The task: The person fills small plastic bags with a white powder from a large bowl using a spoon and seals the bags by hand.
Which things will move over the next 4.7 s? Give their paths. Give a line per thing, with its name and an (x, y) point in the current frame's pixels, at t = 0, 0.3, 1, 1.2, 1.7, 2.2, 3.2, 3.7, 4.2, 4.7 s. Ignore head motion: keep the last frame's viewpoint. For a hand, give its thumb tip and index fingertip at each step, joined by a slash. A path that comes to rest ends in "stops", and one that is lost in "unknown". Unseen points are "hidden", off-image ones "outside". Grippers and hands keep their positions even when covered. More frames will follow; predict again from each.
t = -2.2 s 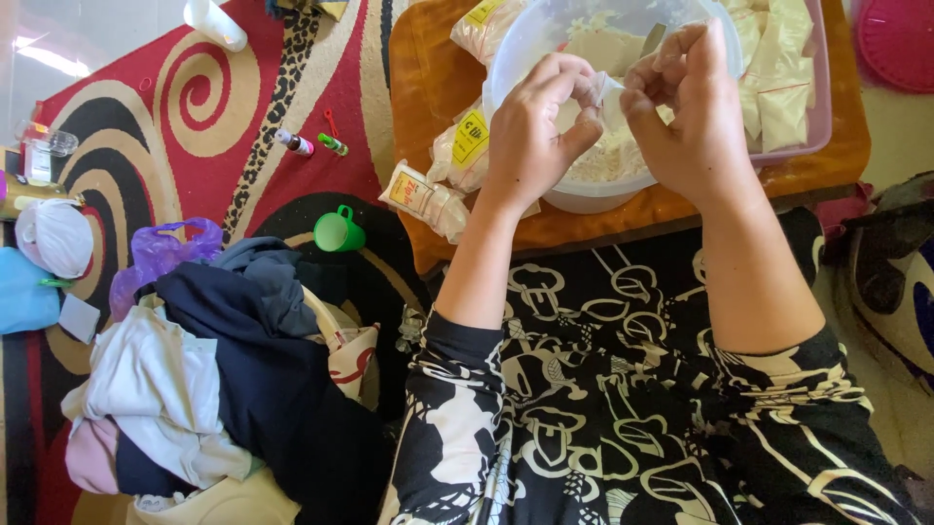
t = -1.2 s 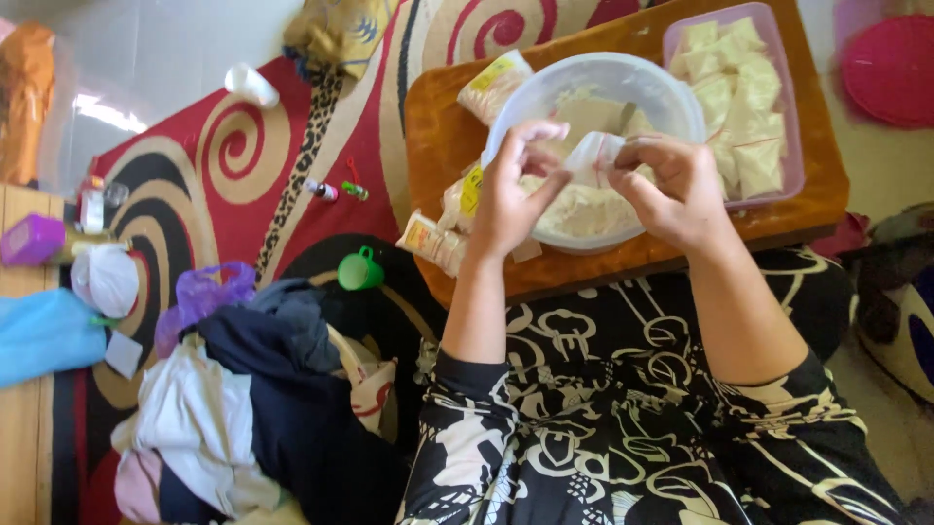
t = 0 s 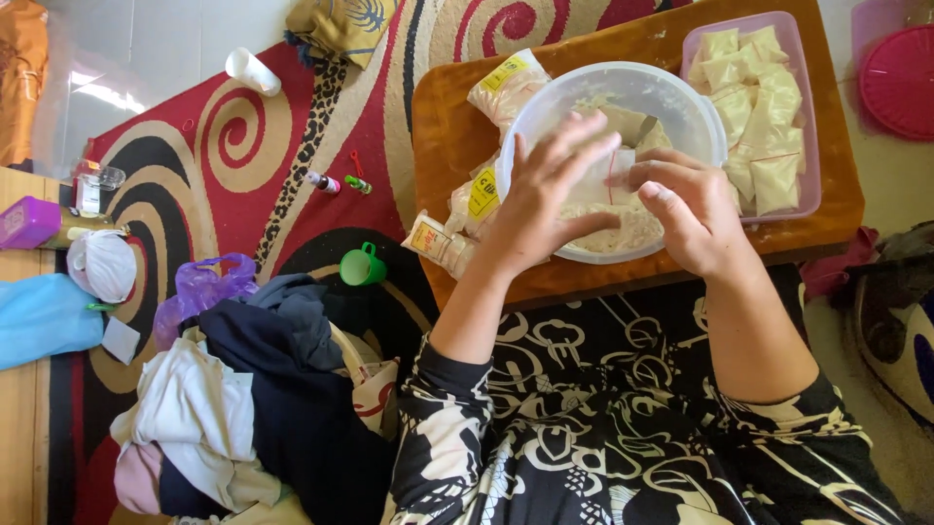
small clear zip bag: (610, 175) (606, 179) (601, 166) (594, 169) (515, 121) (510, 118) (551, 132) (582, 150) stops
long metal spoon: (645, 128) (645, 128) (645, 128) (645, 128) (609, 127) (629, 114) (673, 85) (726, 85) (724, 89) (713, 96)
left hand: (627, 223)/(617, 134) (630, 205)/(619, 151) (629, 188)/(610, 147) (623, 187)/(605, 150) (535, 125)/(533, 109) (531, 122)/(530, 108) (580, 142)/(559, 125) (603, 161)/(569, 138) (611, 163)/(566, 150) (609, 160)/(568, 150)
right hand: (643, 185)/(624, 190) (634, 190)/(615, 193) (619, 187)/(602, 167) (624, 186)/(595, 160) (615, 129)/(612, 122) (577, 121)/(570, 116) (720, 29)/(696, 49) (794, 33)/(772, 44) (835, 21)/(782, 56) (810, 27)/(773, 41)

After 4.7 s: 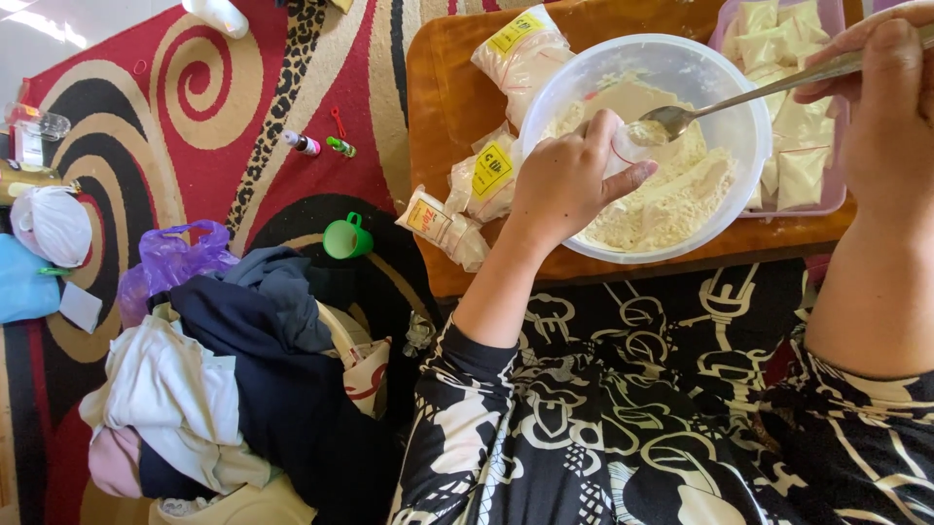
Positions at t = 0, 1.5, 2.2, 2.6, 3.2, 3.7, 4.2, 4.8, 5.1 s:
small clear zip bag: (626, 147) (604, 126) (624, 143) (620, 142) (579, 116) (585, 115) (605, 128) (616, 139) (617, 141)
long metal spoon: (766, 90) (664, 127) (775, 76) (714, 114) (735, 85) (668, 109) (770, 86) (782, 84) (772, 82)
left hand: (654, 163)/(602, 145) (636, 140)/(600, 113) (648, 161)/(602, 128) (644, 159)/(606, 131) (616, 128)/(596, 101) (621, 131)/(597, 104) (634, 144)/(599, 122) (641, 154)/(598, 108) (640, 160)/(592, 126)
right hand: (903, 26)/(853, 37) (690, 89)/(681, 94) outside/(867, 39) (782, 70)/(778, 81) (793, 49)/(791, 51) (696, 68)/(689, 74) (865, 39)/(851, 40) (919, 33)/(880, 28) outside/(894, 24)

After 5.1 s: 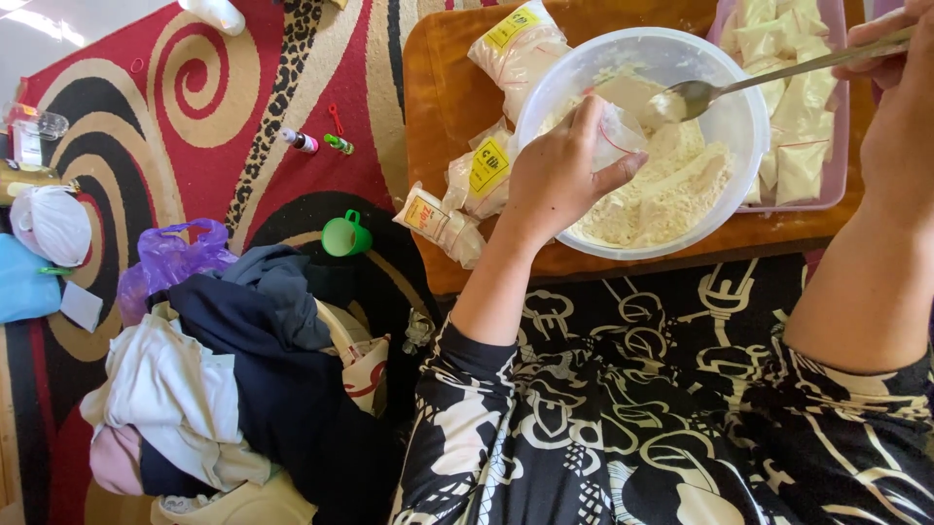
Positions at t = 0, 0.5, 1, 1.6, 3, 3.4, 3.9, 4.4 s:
small clear zip bag: (617, 134) (613, 132) (553, 105) (600, 119) (613, 134) (601, 128) (583, 117) (604, 127)
long metal spoon: (773, 74) (673, 140) (664, 91) (740, 89) (670, 143) (676, 149) (699, 113) (731, 107)
left hand: (641, 153)/(592, 120) (639, 143)/(601, 120) (586, 112)/(575, 71) (641, 142)/(599, 105) (633, 149)/(596, 114) (620, 146)/(596, 107) (614, 130)/(600, 105) (654, 153)/(616, 115)
right hand: outside/(896, 16) (710, 130)/(724, 140) (688, 58)/(691, 65) (821, 39)/(821, 37) (702, 125)/(705, 123) (723, 152)/(734, 168) (733, 71)/(729, 75) (779, 61)/(782, 65)

